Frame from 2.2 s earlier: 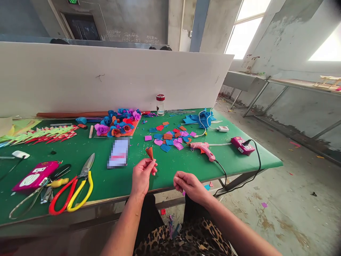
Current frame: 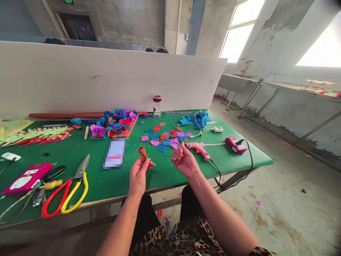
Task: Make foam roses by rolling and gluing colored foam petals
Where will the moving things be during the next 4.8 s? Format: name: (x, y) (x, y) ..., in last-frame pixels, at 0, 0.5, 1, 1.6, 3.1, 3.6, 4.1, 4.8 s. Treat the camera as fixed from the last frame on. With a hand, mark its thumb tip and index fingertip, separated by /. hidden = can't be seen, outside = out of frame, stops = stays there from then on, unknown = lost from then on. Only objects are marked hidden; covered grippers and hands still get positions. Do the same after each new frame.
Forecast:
orange foam rose bud: (143, 152) (158, 157) (140, 173) (110, 164) (179, 181) (152, 149) (151, 146) (154, 148)
left hand: (150, 160)/(150, 162) (174, 168)/(172, 167) (161, 181)/(158, 185) (130, 172)/(132, 171) (178, 186)/(185, 177) (157, 163)/(159, 163) (155, 158)/(153, 161) (158, 159)/(158, 159)
right hand: (181, 141)/(183, 153) (183, 142)/(185, 156) (181, 149)/(177, 157) (232, 156)/(229, 158) (180, 175)/(178, 182) unknown

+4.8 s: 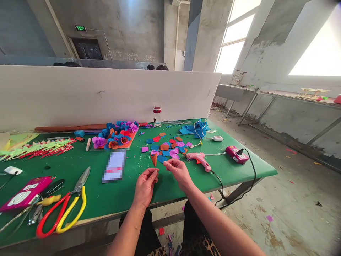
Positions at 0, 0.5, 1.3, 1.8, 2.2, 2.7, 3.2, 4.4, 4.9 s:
orange foam rose bud: (154, 160) (155, 160) (155, 173) (161, 177) (160, 176) (158, 171) (141, 164) (138, 174) (139, 175)
left hand: (158, 171)/(158, 171) (158, 171)/(159, 172) (159, 174)/(160, 175) (161, 174)/(162, 173) (161, 174)/(161, 174) (161, 174)/(159, 174) (152, 170)/(150, 171) (154, 171)/(154, 171) (154, 172)/(154, 171)
right hand: (164, 162)/(164, 166) (155, 168)/(156, 166) (159, 175)/(156, 173) (161, 176)/(157, 175) (161, 176)/(158, 177) (159, 175)/(156, 170) (170, 170)/(170, 175) (166, 159)/(165, 161) (164, 157)/(166, 159)

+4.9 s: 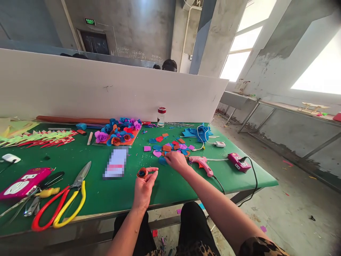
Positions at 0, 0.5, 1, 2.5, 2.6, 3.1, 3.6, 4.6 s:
orange foam rose bud: (142, 174) (143, 174) (143, 173) (142, 175) (141, 174) (142, 173) (143, 175) (156, 158)
left hand: (158, 172)/(157, 171) (157, 171)/(157, 171) (157, 172)/(157, 171) (157, 172)/(157, 170) (156, 172)/(156, 170) (157, 172)/(157, 171) (158, 172)/(157, 171) (171, 170)/(167, 171)
right hand: (167, 157)/(168, 160) (171, 154)/(169, 155) (171, 155)/(169, 154) (168, 157)/(168, 160) (170, 155)/(171, 159) (169, 155)/(170, 154) (174, 156)/(171, 159) (170, 175)/(173, 179)

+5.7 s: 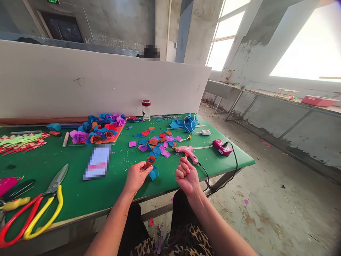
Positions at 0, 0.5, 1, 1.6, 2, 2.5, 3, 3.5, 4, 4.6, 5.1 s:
orange foam rose bud: (150, 162) (150, 162) (150, 162) (149, 162) (149, 162) (146, 161) (146, 162) (147, 161) (148, 162) (154, 160) (155, 158)
right hand: (182, 158)/(187, 162) (174, 165)/(176, 158) (173, 175)/(175, 162) (185, 179)/(183, 163) (176, 175)/(179, 163) (164, 206)/(159, 206) (164, 207)/(152, 201) (163, 206)/(154, 203) (163, 208)/(156, 205) (191, 153)/(195, 157) (194, 152)/(194, 154)

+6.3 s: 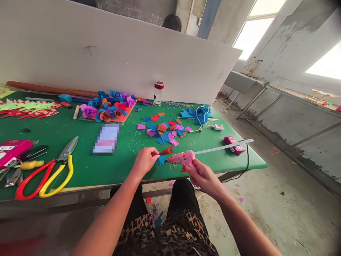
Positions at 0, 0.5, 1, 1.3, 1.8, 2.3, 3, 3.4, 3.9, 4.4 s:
right hand: (186, 166)/(185, 169) (183, 168)/(179, 164) (182, 169)/(178, 165) (183, 168)/(178, 163) (182, 168)/(178, 165) (182, 168)/(178, 164) (182, 168)/(178, 161) (183, 168)/(178, 159) (183, 167)/(178, 164) (184, 166)/(177, 161)

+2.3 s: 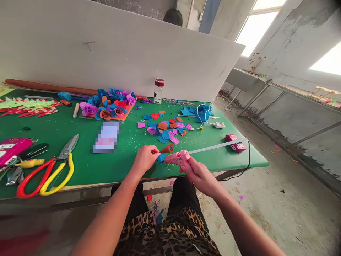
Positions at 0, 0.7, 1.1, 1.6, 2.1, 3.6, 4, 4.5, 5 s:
orange foam rose bud: (167, 149) (168, 149) (167, 149) (167, 149) (168, 149) (167, 150) (155, 140) (140, 128) (152, 132)
blue foam petal: (161, 158) (161, 158) (161, 158) (161, 158) (161, 159) (162, 158) (160, 156) (158, 147) (160, 154)
pink hot glue gun: (180, 159) (180, 159) (180, 159) (180, 158) (181, 159) hidden (198, 148) (200, 141) (200, 144)
left hand: (159, 154)/(159, 156) (159, 154)/(159, 156) (159, 154)/(159, 156) (159, 154)/(159, 157) (159, 154)/(159, 156) (159, 154)/(158, 157) (161, 151)/(157, 151) (156, 145)/(151, 144) (162, 150)/(155, 150)

